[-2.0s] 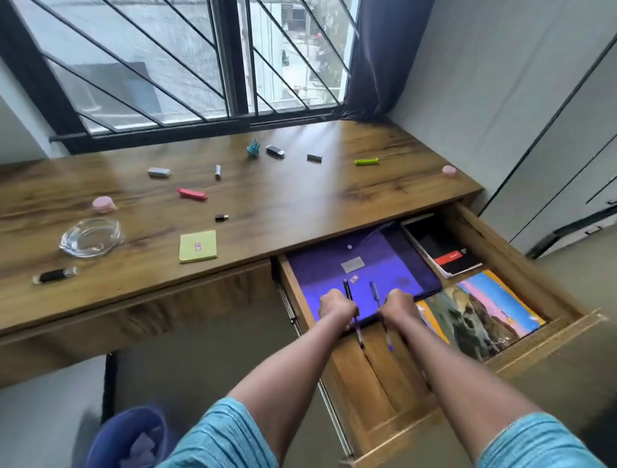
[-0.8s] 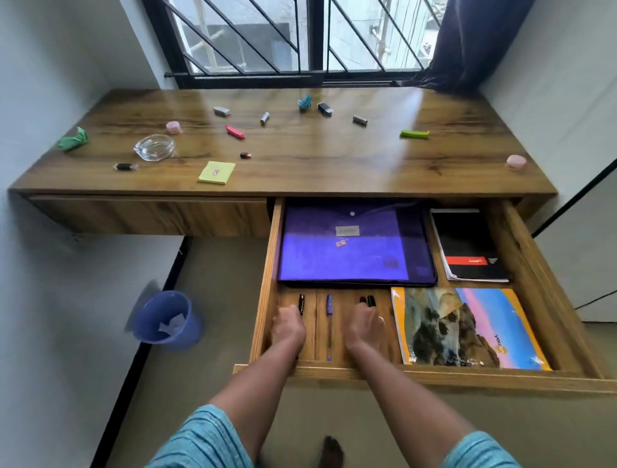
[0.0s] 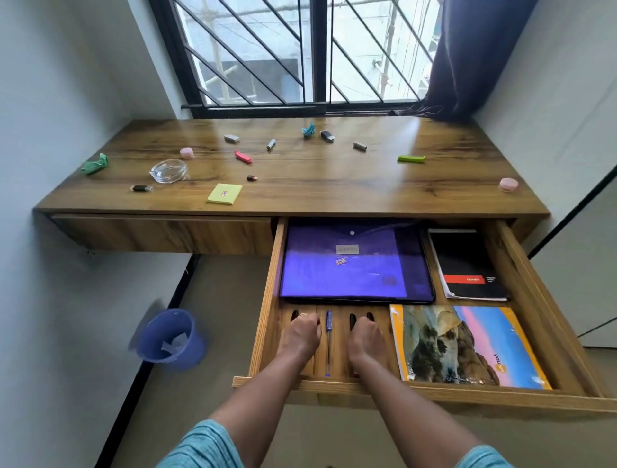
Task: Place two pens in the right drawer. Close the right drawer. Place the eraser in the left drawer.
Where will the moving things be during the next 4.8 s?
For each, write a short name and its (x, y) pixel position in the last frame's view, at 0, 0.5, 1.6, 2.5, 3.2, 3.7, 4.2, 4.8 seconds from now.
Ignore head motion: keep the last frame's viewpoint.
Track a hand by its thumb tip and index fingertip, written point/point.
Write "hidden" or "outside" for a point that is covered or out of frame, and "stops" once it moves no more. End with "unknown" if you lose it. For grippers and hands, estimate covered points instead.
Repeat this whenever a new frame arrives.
wooden drawer with folder and notebooks: (413, 309) (400, 314) (396, 287) (396, 246) (399, 230) (400, 226) (389, 226) hidden
left hand: (318, 321)/(317, 327) (367, 392)/(372, 367) (353, 320)/(361, 312) (345, 221)/(340, 236) (338, 209)/(333, 217) (333, 206)/(328, 215) (328, 183)/(330, 189) (275, 142)/(272, 146)
right hand: (365, 327)/(357, 335) (407, 341)/(413, 338) (407, 313)/(416, 321) (409, 247)/(430, 244) (400, 200)/(402, 220) (403, 208)/(409, 215) (399, 187)/(409, 189) (357, 141)/(355, 139)

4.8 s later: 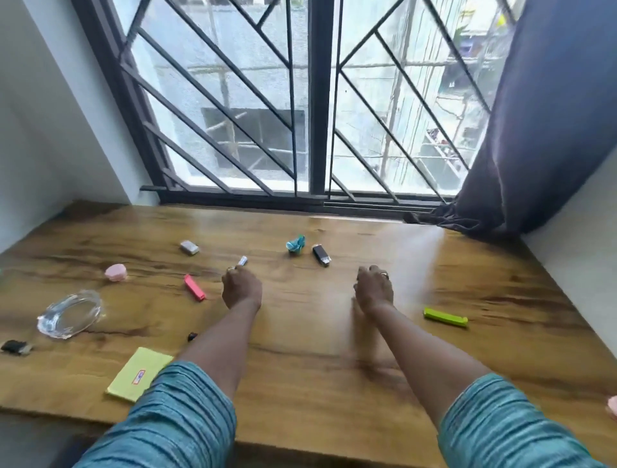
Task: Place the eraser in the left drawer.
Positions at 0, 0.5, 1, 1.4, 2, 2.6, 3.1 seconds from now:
white battery: (242, 262) (196, 269) (145, 277) (76, 297) hidden hidden (70, 312)
grey battery: hidden hidden hidden (87, 296) hidden hidden (78, 314)
left hand: (241, 276)/(239, 277) (231, 264)/(233, 265) (138, 284)/(135, 289) (63, 304)/(59, 306) (37, 302)/(56, 303) (67, 300)/(72, 311) (260, 297)/(262, 302)
right hand: (364, 282)/(362, 275) (349, 266)/(343, 264) (196, 266)/(196, 266) (79, 285)/(80, 285) (79, 296)/(76, 300) (84, 296)/(92, 299) (278, 301)/(277, 299)

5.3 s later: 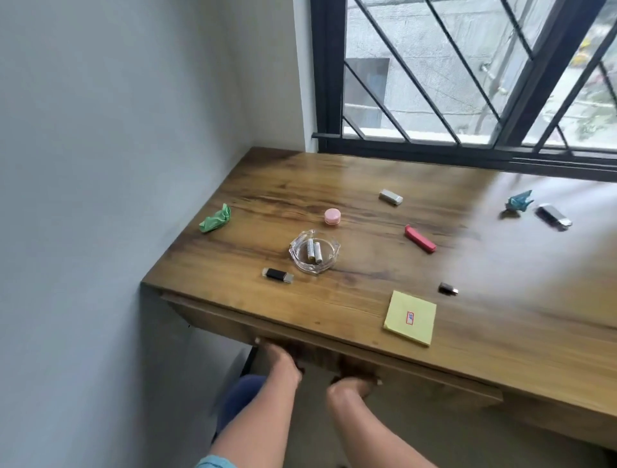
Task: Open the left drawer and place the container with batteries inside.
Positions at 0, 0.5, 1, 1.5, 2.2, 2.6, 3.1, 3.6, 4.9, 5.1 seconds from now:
empty wooden drawer: hidden (328, 355) (323, 351) (321, 348) (308, 378) (303, 393) (296, 410) (320, 397) stops

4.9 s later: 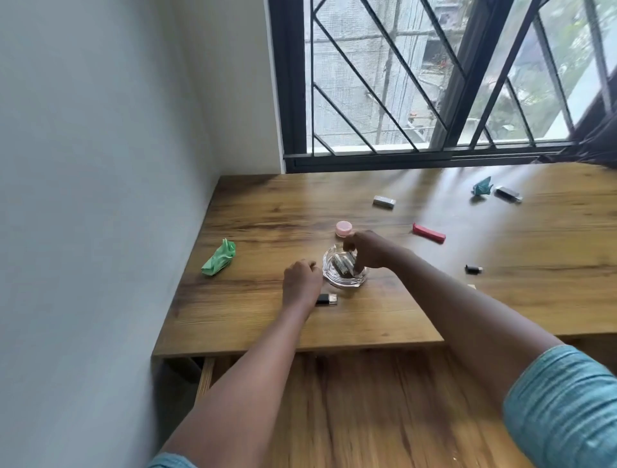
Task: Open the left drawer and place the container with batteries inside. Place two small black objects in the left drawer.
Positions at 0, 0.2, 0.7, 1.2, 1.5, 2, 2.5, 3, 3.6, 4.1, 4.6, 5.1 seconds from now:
white battery: (339, 265) (339, 265) (340, 266) (364, 279) (409, 336) outside outside outside outside stops
grey battery: (348, 264) (348, 264) (352, 266) (377, 279) (425, 337) outside outside outside outside stops
clear glass dish: (344, 267) (344, 268) (346, 267) (371, 279) (417, 340) outside outside outside outside stops
left hand: (312, 265)/(312, 261) (326, 266)/(321, 269) (330, 268)/(329, 264) (359, 281)/(349, 280) (400, 343)/(392, 334) outside outside outside outside outside outside (575, 256)/(550, 241)
right hand: (356, 272)/(348, 251) (360, 261)/(349, 253) (365, 263)/(371, 270) (400, 277)/(392, 279) (446, 325)/(435, 318) outside outside outside outside outside outside (603, 248)/(589, 246)

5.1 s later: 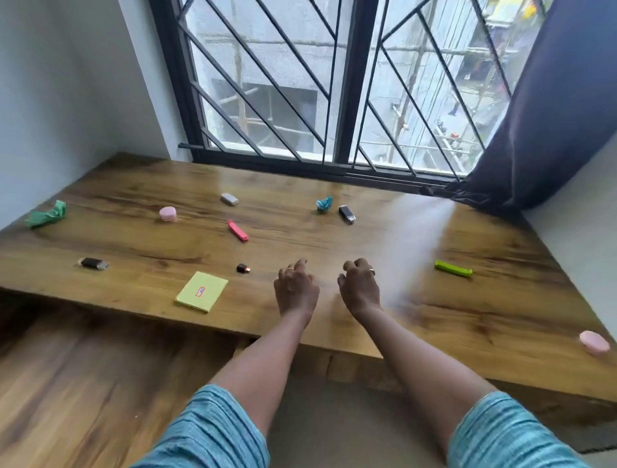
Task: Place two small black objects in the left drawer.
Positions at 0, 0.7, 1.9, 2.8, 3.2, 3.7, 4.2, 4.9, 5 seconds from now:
black USB stick with clear caps: (94, 263) (94, 263) hidden (32, 448) outside outside outside outside outside
black and silver USB stick: (347, 214) (344, 210) (256, 236) (130, 424) outside outside outside outside outside
left hand: (309, 273)/(303, 257) (307, 233)/(300, 220) (96, 255)/(87, 264) outside outside outside outside (149, 437)/(152, 413) (184, 426)/(187, 403)
right hand: (347, 273)/(347, 270) (349, 210)/(349, 208) (259, 252)/(263, 241) (136, 432)/(132, 386) outside outside outside (169, 454)/(184, 434) (212, 443)/(223, 429)

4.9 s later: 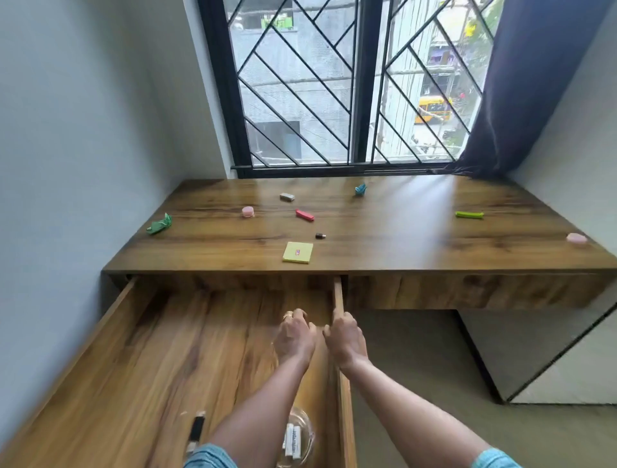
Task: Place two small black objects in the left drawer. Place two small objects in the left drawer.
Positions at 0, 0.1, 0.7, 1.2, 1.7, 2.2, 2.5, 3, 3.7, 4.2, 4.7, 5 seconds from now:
small black adapter: (320, 236) (320, 236) (320, 236) (319, 234) (295, 211) (278, 215) (265, 226) (262, 279) (234, 369) (143, 422) stops
white eraser: (286, 197) (286, 197) (286, 197) (286, 197) (286, 197) (281, 194) (277, 202) (279, 249) (283, 354) (186, 408) (156, 432) (155, 433)
left hand: (310, 320)/(304, 311) (331, 310)/(325, 302) (329, 253)/(327, 249) (317, 234)/(321, 231) (297, 211)/(293, 208) (281, 214)/(275, 213) (267, 227)/(261, 223) (265, 278)/(257, 273) (237, 372)/(232, 361) (137, 427)/(134, 431) (131, 421)/(130, 422) (128, 424)/(129, 422)
right hand: (330, 321)/(332, 315) (354, 312)/(355, 308) (401, 260)/(401, 256) (354, 221)/(355, 218) (303, 202)/(295, 200) (288, 195)/(284, 200) (286, 202)/(272, 203) (294, 268)/(282, 257) (284, 365)/(277, 333) (175, 425)/(184, 385) (144, 443)/(155, 409) (146, 445)/(157, 405)

